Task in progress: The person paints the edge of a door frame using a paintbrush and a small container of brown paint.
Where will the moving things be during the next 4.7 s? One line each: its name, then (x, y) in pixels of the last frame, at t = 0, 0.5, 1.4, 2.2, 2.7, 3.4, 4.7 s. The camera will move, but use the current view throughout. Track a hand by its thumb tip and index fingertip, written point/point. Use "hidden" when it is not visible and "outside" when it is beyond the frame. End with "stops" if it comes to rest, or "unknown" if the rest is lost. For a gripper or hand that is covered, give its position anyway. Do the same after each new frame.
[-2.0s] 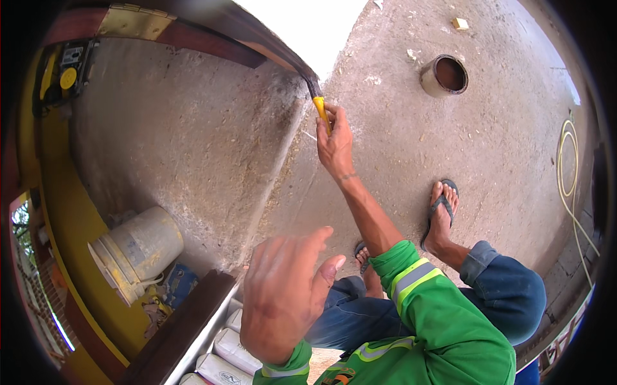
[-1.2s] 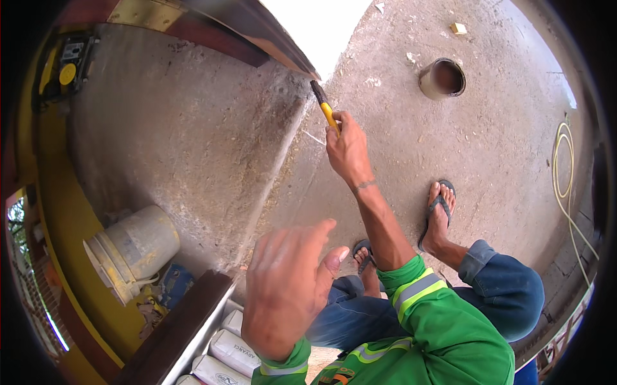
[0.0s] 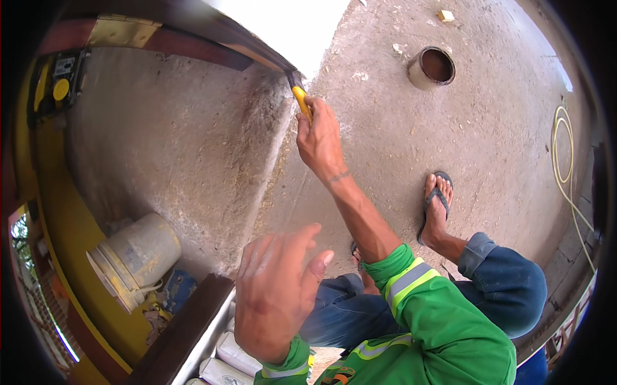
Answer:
yellow-handled paintbrush: (298, 92) (293, 90) (303, 93) (298, 91) (292, 91) (452, 64) (459, 94)
left hand: (329, 253)/(315, 228) (327, 248)/(314, 223) (330, 246)/(317, 223) (333, 245)/(318, 221) (335, 241)/(322, 217) (414, 217)/(400, 203) (394, 215)/(380, 197)
right hand: (303, 114)/(308, 102) (302, 117)/(304, 102) (307, 113)/(313, 102) (303, 114)/(306, 103) (304, 122)/(309, 103) (463, 69)/(467, 67) (467, 110)/(462, 101)

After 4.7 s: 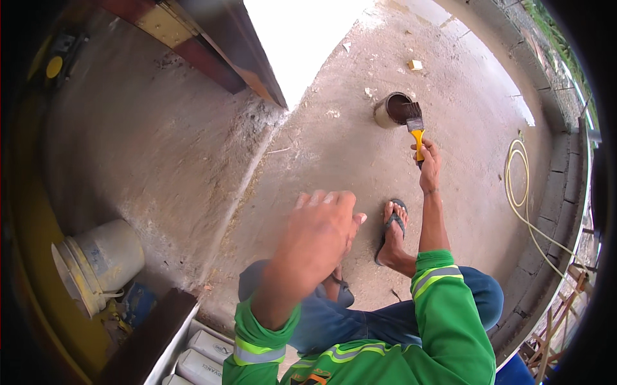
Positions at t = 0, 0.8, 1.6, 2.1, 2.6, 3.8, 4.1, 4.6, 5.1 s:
yellow-handled paintbrush: (416, 133) (293, 130) (278, 139) (290, 152) (286, 141) (285, 132) (286, 130) stops
left hand: (360, 218)/(348, 205) (350, 252)/(339, 237) (342, 252)/(330, 234) (345, 253)/(334, 232) (340, 254)/(329, 235) unknown
right hand: (423, 146)/(418, 139) (292, 146)/(292, 142) (281, 156)/(284, 150) (294, 167)/(297, 161) (290, 155)/(292, 152) (286, 147)/(288, 144) (288, 147)/(289, 146) (285, 145)/(287, 141) (285, 144)/(288, 137)

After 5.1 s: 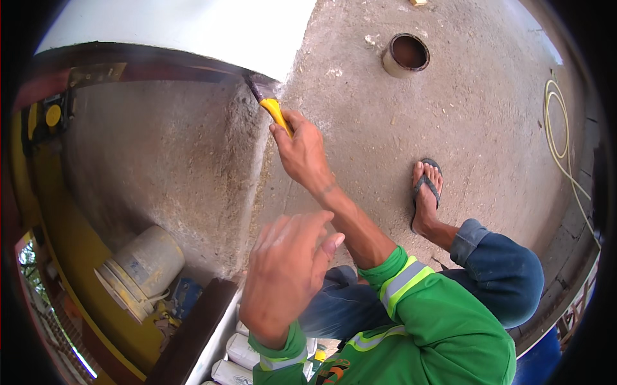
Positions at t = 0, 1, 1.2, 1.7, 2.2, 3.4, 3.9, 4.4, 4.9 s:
yellow-handled paintbrush: (270, 105) (298, 146) (307, 138) (296, 100) (296, 112) (277, 99) (423, 63) (422, 45) (443, 67)
left hand: (339, 239)/(324, 219) (351, 254)/(343, 232) (359, 251)/(346, 227) (348, 279)/(339, 261) (351, 281)/(342, 257) (349, 275)/(340, 252) (420, 237)/(402, 224) (411, 224)/(393, 212) (414, 222)/(397, 210)
right hand: (274, 125)/(279, 115) (308, 166)/(308, 157) (315, 156)/(318, 145) (301, 117)/(306, 106) (305, 127)/(309, 118) (292, 118)/(294, 108) (435, 78)/(441, 74) (433, 46)/(439, 45) (460, 77)/(459, 76)

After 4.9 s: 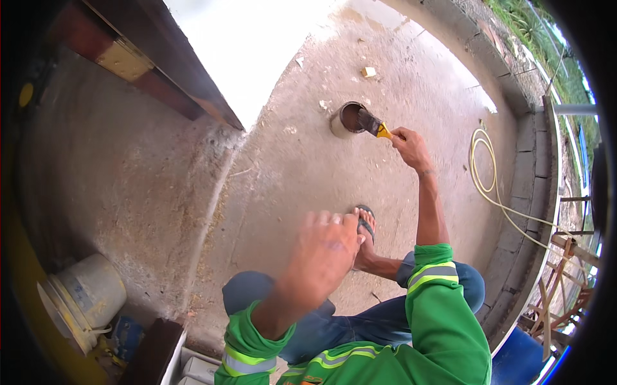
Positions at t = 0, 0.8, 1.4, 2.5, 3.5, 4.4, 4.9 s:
yellow-handled paintbrush: (381, 130) (378, 134) (400, 132) (174, 161) (203, 122) (225, 107) (229, 117)
left hand: (362, 238)/(347, 232) (353, 235)/(338, 229) (366, 193)/(353, 175) (224, 310)/(213, 303) (177, 341)/(170, 331) (175, 333)/(168, 322) unknown
right hand: (394, 138)/(393, 136) (389, 144)/(387, 143) (401, 151)/(383, 140) (180, 163)/(172, 153) (201, 135)/(202, 118) (232, 113)/(223, 108) (225, 124)/(221, 116)

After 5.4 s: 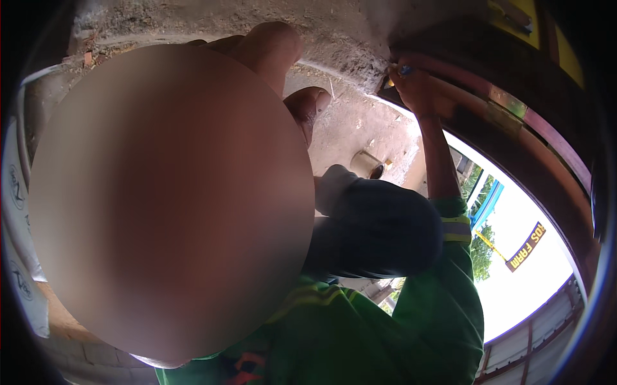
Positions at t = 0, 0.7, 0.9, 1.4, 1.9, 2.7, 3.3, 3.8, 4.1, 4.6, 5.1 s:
yellow-handled paintbrush: (395, 76) (398, 77) (395, 78) (396, 84) (403, 85) (416, 88) (433, 92) (380, 86) (474, 128) (392, 84) (410, 92)
left hand: (302, 98)/(286, 55) (307, 110)/(286, 59) (312, 118)/(296, 64) (312, 131)/(298, 78) (316, 138)/(301, 84) (327, 125)/(311, 70) (307, 114)/(290, 59) (322, 124)/(300, 74) (310, 106)/(299, 57) (290, 113)/(272, 61) (327, 94)/(311, 47)
right hand: (393, 77)/(400, 72) (391, 73)/(395, 67) (389, 75)/(395, 69) (393, 81)/(398, 78) (385, 82)/(390, 81) (412, 83)/(420, 79) (425, 85)/(433, 76) (384, 83)/(385, 76) (468, 120)/(473, 116) (390, 78)/(393, 75) (414, 91)/(419, 89)

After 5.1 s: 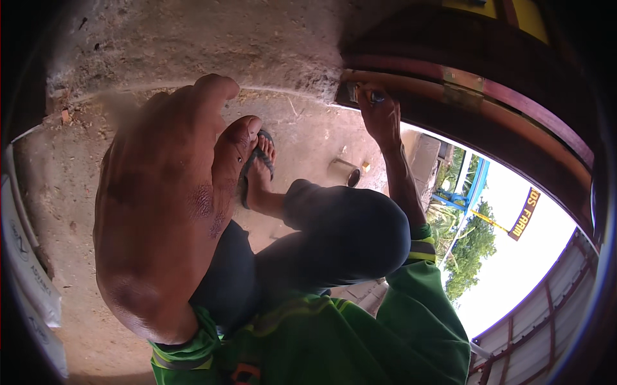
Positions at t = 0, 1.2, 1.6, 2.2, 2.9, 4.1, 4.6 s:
yellow-handled paintbrush: (361, 93) (371, 103) (488, 144) (498, 149) (456, 231) (369, 190) (346, 203)
left hand: (238, 125)/(221, 90) (281, 112)/(271, 81) (281, 108)/(270, 78) (324, 118)/(326, 87) (393, 182)/(380, 173) (343, 110)/(326, 108) (321, 51)/(300, 50)
right hand: (364, 91)/(369, 88) (375, 102)/(377, 101) (482, 137)/(482, 134) (494, 146)/(495, 145) (466, 240)/(461, 236) (372, 192)/(369, 191) (349, 217)/(347, 209)

